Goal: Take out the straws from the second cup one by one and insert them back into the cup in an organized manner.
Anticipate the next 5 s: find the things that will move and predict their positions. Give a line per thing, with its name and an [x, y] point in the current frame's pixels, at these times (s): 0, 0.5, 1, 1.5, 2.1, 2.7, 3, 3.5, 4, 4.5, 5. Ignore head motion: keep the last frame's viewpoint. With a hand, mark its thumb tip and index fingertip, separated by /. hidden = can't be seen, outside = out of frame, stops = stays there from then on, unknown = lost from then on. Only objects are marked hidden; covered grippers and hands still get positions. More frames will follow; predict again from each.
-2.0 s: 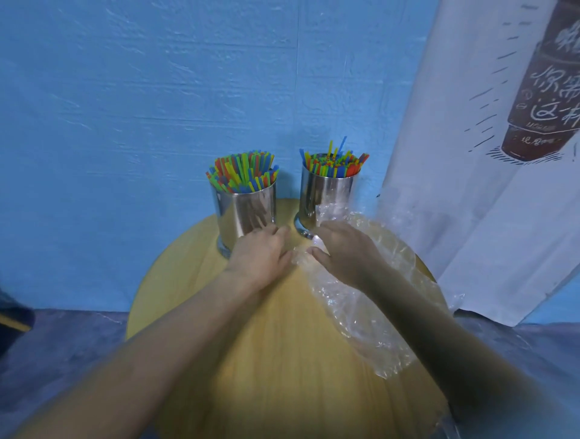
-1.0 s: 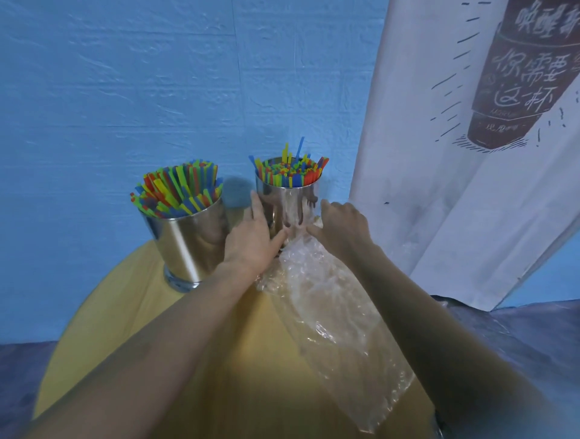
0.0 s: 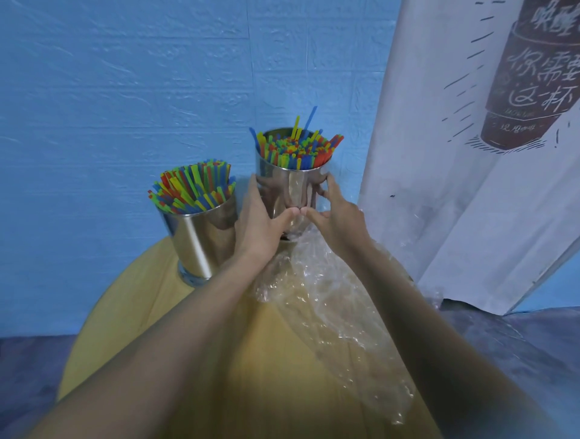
steel cup of straws: [290, 195] [291, 227] [288, 232] [287, 243] [287, 240] [276, 273] [262, 319] [246, 343] outside outside outside
clear plastic bag: [335, 312] [354, 344] [346, 350] [360, 373] [379, 367] [381, 337] [369, 325] [362, 427] stops
left hand: [299, 206]/[251, 172] [300, 237]/[254, 204] [295, 243]/[246, 207] [305, 258]/[244, 213] [307, 257]/[244, 211] [293, 295]/[225, 232] [275, 349]/[208, 263] [261, 376]/[199, 284] outside/[165, 332] outside/[182, 293] [206, 378]/[209, 317]
right hand: [301, 207]/[328, 170] [307, 246]/[329, 199] [303, 268]/[328, 203] [317, 280]/[317, 270] [335, 305]/[324, 292] [350, 280]/[343, 272] [327, 258]/[325, 260] [283, 342]/[287, 279] outside/[278, 313] [211, 436]/[235, 315] [203, 384]/[206, 344]

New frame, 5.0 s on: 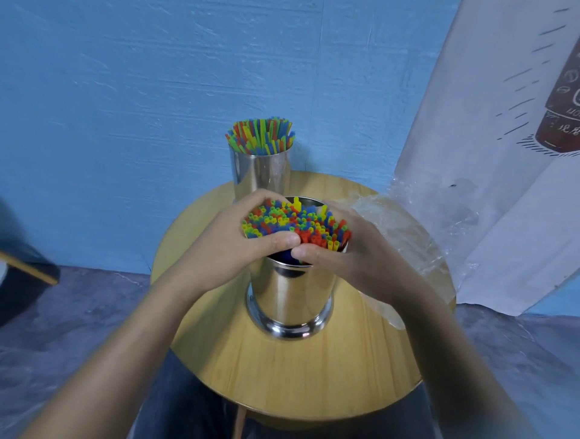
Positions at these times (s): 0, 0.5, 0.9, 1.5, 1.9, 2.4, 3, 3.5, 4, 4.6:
pair of yellow straws: hidden hidden hidden hidden hidden hidden hidden [314, 211] [319, 208] [305, 183]
left hand: [298, 236]/[292, 209] [304, 213]/[302, 189] [287, 231]/[277, 171] [300, 244]/[283, 174] [291, 228]/[286, 188] [294, 200]/[304, 198] [303, 208]/[307, 207] [312, 211]/[309, 210] [310, 212]/[310, 209] [318, 162]/[314, 164]
right hand: [290, 246]/[289, 228] [310, 231]/[307, 208] [327, 234]/[324, 208] [338, 224]/[341, 216] [328, 228]/[339, 190] [322, 215]/[314, 200] [324, 199]/[311, 199] [322, 208]/[315, 204] [329, 195]/[326, 193] [335, 189]/[332, 174]

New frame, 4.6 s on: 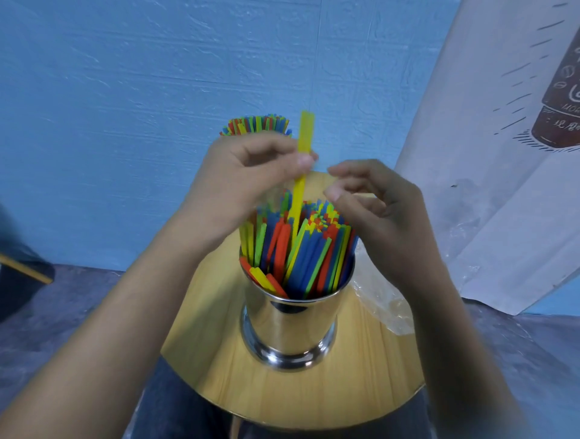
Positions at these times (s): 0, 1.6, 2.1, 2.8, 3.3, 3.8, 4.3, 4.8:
pair of yellow straws: [300, 186] [370, 217] [325, 256] hidden hidden hidden hidden hidden
green straw: hidden hidden hidden hidden [296, 241] [285, 194] [310, 187] [382, 187]
left hand: [314, 164]/[310, 165] [278, 186]/[298, 196] [294, 213]/[304, 211] [309, 242]/[316, 221] [315, 228]/[312, 221] [274, 126]/[277, 110] [238, 150]/[235, 150] [274, 202]/[280, 191]
right hand: [332, 192]/[329, 176] [394, 166]/[385, 192] [335, 215]/[329, 225] [328, 225]/[313, 226] [327, 225]/[314, 226] [322, 219]/[314, 216] [337, 201]/[334, 211] [432, 155]/[421, 165]

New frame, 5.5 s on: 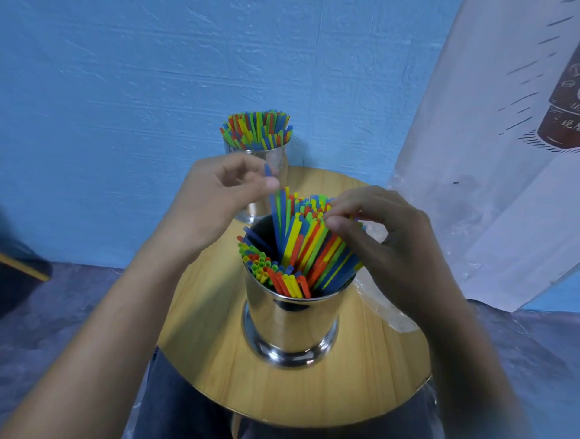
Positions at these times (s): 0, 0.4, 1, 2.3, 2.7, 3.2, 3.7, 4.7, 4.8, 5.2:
blue straw: [275, 217] [233, 161] [243, 161] [332, 239] hidden hidden hidden hidden hidden hidden
yellow straw: hidden hidden hidden hidden [292, 229] [293, 227] [253, 174] [394, 177] [389, 189] [330, 226]
left hand: [277, 183]/[277, 180] [200, 114]/[204, 115] [180, 137]/[180, 143] [297, 212]/[293, 204] [297, 207]/[294, 198] [301, 202]/[302, 186] [212, 108]/[209, 98] [287, 198]/[285, 170] [295, 220]/[294, 189] [296, 211]/[291, 208]
right hand: [330, 218]/[329, 223] [327, 226]/[326, 229] [328, 208]/[322, 184] [343, 209]/[343, 192] [330, 223]/[325, 218] [331, 217]/[326, 215] [335, 216]/[327, 213] [435, 167]/[424, 169] [430, 169]/[422, 170] [345, 204]/[365, 163]

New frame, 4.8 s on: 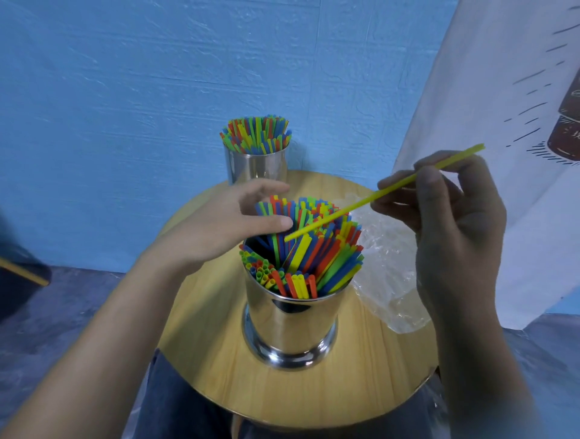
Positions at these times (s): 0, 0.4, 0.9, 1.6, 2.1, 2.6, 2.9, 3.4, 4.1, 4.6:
yellow straw: [384, 192] [328, 228] [315, 253] hidden hidden hidden hidden hidden hidden hidden
blue straw: hidden hidden [293, 225] [283, 176] [377, 182] [322, 220] [305, 231] hidden hidden hidden
blue straw: hidden hidden hidden hidden hidden hidden hidden hidden [253, 153] [286, 173]
left hand: [294, 222]/[293, 192] [295, 213]/[290, 211] [295, 192]/[290, 195] [210, 132]/[205, 133] [259, 173]/[268, 181] [280, 224]/[287, 208] [299, 221]/[307, 200] [303, 197]/[306, 206] [208, 110]/[208, 102] [214, 137]/[211, 134]
right hand: [424, 172]/[416, 173] [343, 207]/[361, 167] [327, 221]/[328, 215] [336, 212]/[333, 190] [431, 169]/[418, 171] [344, 200]/[356, 187] [335, 203]/[325, 201] [341, 206]/[318, 205] [345, 213]/[329, 202] [353, 208]/[345, 192]

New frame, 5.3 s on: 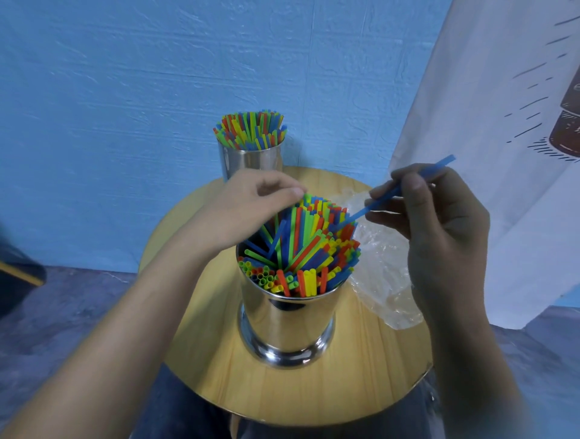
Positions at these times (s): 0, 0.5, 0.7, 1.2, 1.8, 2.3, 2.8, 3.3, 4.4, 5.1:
blue straw: hidden [291, 184] [260, 159] [234, 153] [230, 158] [311, 176] [395, 199] [333, 228] hidden hidden
red straw: hidden hidden hidden hidden hidden hidden hidden hidden [280, 176] [366, 210]
left hand: [299, 189]/[308, 194] [279, 150]/[282, 155] [218, 104]/[221, 107] [167, 104]/[171, 111] [140, 123]/[144, 129] [226, 165]/[229, 174] [297, 211]/[296, 198] [299, 212]/[295, 206] [201, 136]/[205, 132] [298, 217]/[299, 194]
right hand: [412, 178]/[394, 179] [341, 209]/[326, 214] [333, 216]/[323, 218] [336, 216]/[337, 190] [335, 210]/[329, 187] [384, 187]/[383, 180] [450, 167]/[443, 153] [355, 199]/[368, 190] [339, 210]/[335, 206] [412, 178]/[406, 168]

